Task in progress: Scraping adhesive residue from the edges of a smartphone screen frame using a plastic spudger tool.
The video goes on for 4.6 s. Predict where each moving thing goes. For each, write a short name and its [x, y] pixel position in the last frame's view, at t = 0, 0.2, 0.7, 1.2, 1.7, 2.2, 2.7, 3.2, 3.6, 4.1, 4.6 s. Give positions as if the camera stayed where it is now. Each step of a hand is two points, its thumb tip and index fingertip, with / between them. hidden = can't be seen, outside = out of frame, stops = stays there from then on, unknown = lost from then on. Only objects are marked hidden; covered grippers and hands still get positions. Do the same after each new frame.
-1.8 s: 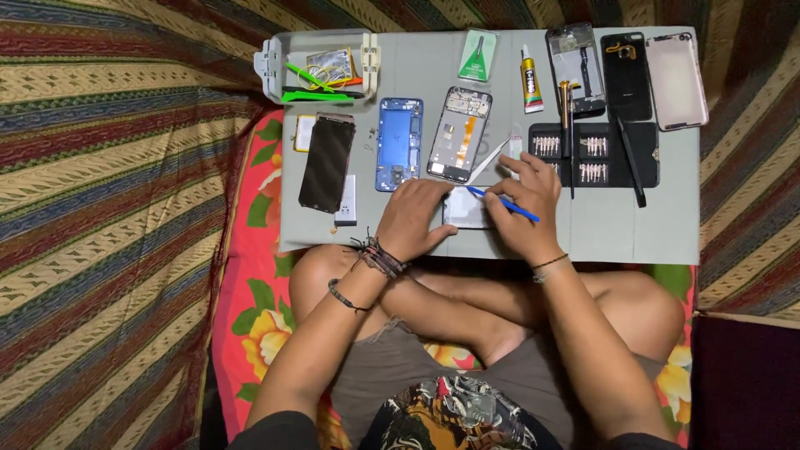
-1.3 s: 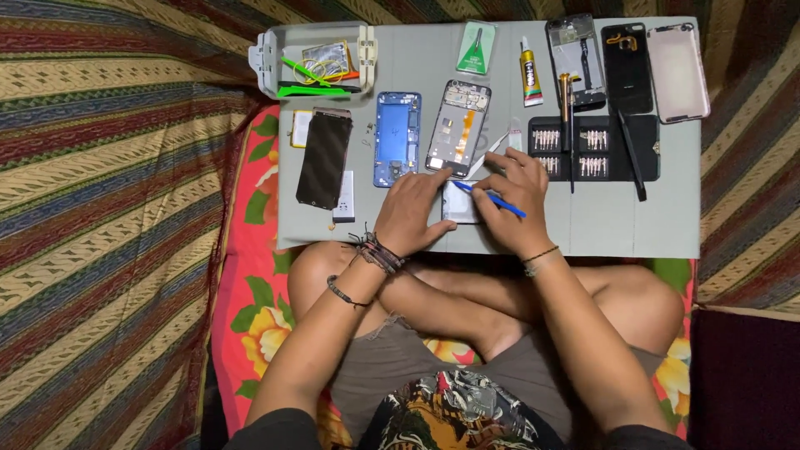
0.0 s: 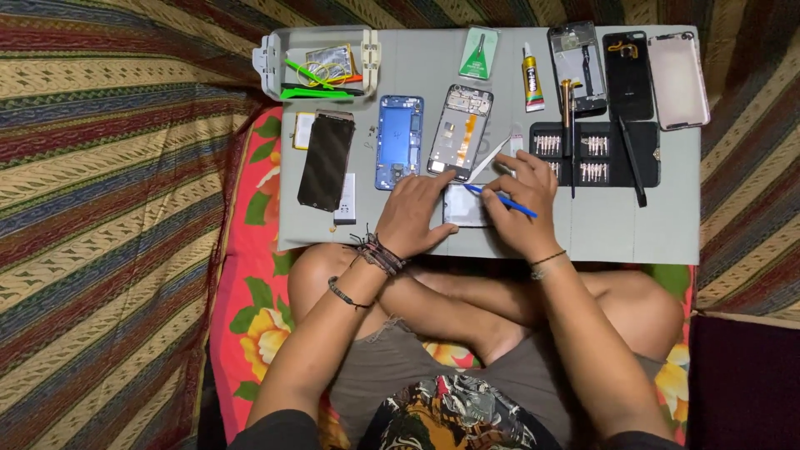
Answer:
blue plastic spudger: [501, 200] [496, 199] [491, 197] [490, 196] [487, 199] [487, 199] [481, 200] [485, 203] stops
right hand: [482, 193]/[485, 195] [477, 194]/[481, 194] [474, 191]/[478, 192] [475, 192]/[480, 193] [472, 193]/[477, 195] [470, 193]/[475, 193] [463, 192]/[468, 196] stops

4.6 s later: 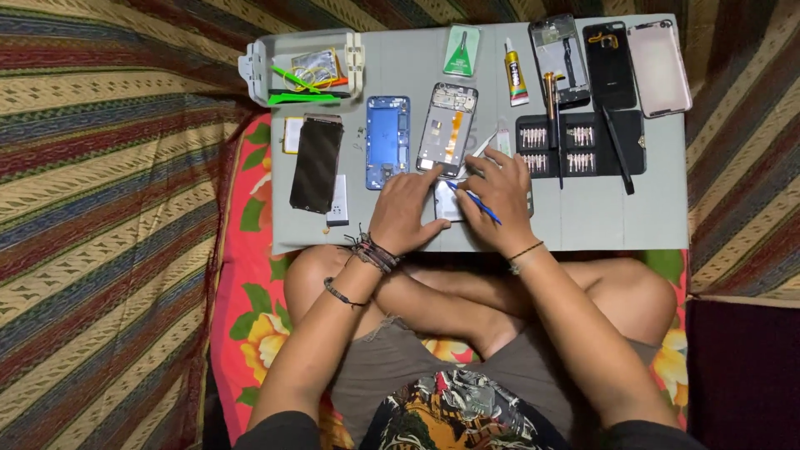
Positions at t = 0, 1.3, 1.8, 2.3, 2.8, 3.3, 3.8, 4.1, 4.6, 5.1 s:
blue plastic spudger: [475, 201] [494, 213] [479, 224] [486, 225] [487, 221] [467, 223] stops
left hand: [448, 224]/[440, 166] [449, 225]/[441, 166] [449, 224]/[442, 167] [449, 225]/[441, 168] [448, 224]/[443, 183] [446, 222]/[443, 187] [445, 223]/[444, 187] [445, 222]/[443, 186] [441, 219]/[439, 183] [449, 219]/[446, 184]
right hand: [456, 193]/[461, 192] [476, 198]/[481, 197] [459, 202]/[463, 200] [467, 202]/[471, 200] [476, 198]/[480, 197] [458, 197]/[461, 198] [461, 198]/[464, 198] stops

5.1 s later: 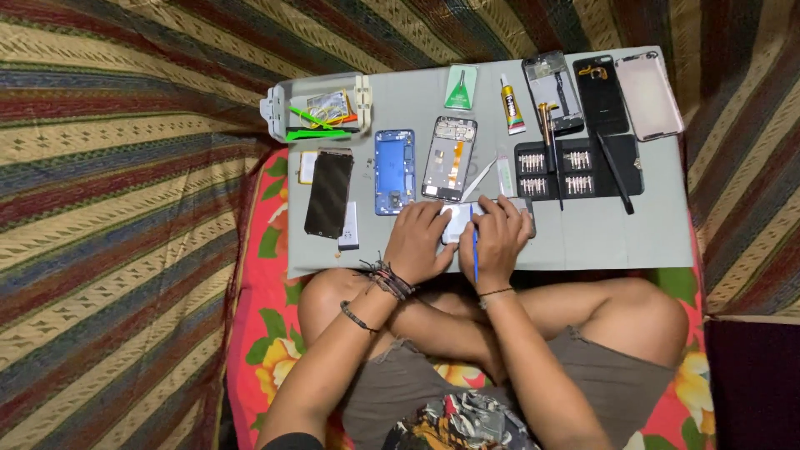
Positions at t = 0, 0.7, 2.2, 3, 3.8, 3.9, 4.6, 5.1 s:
blue plastic spudger: [475, 244] [474, 247] [495, 230] [507, 219] [500, 215] [507, 215] [500, 219] [496, 219]
right hand: [469, 222]/[472, 222] [468, 222]/[469, 222] [481, 217]/[482, 217] [488, 211]/[487, 212] [480, 211]/[482, 208] [486, 209]/[489, 206] [475, 212]/[479, 210] [472, 210]/[476, 207]

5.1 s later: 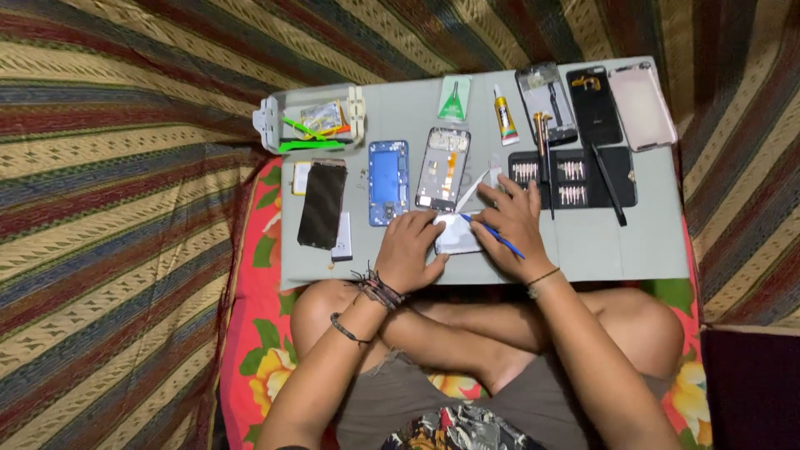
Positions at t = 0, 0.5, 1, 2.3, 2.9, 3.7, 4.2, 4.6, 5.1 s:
blue plastic spudger: [494, 234] [496, 232] [502, 230] [468, 253] [463, 260] stops
left hand: [446, 255]/[444, 225] [446, 257]/[443, 227] [445, 259]/[444, 228] [444, 260]/[434, 208] [442, 262]/[428, 200] stops
right hand: [470, 224]/[474, 222] [471, 226]/[475, 221] [476, 225]/[480, 220] [452, 233]/[456, 232] [443, 238]/[447, 236] [447, 233]/[451, 230] stops

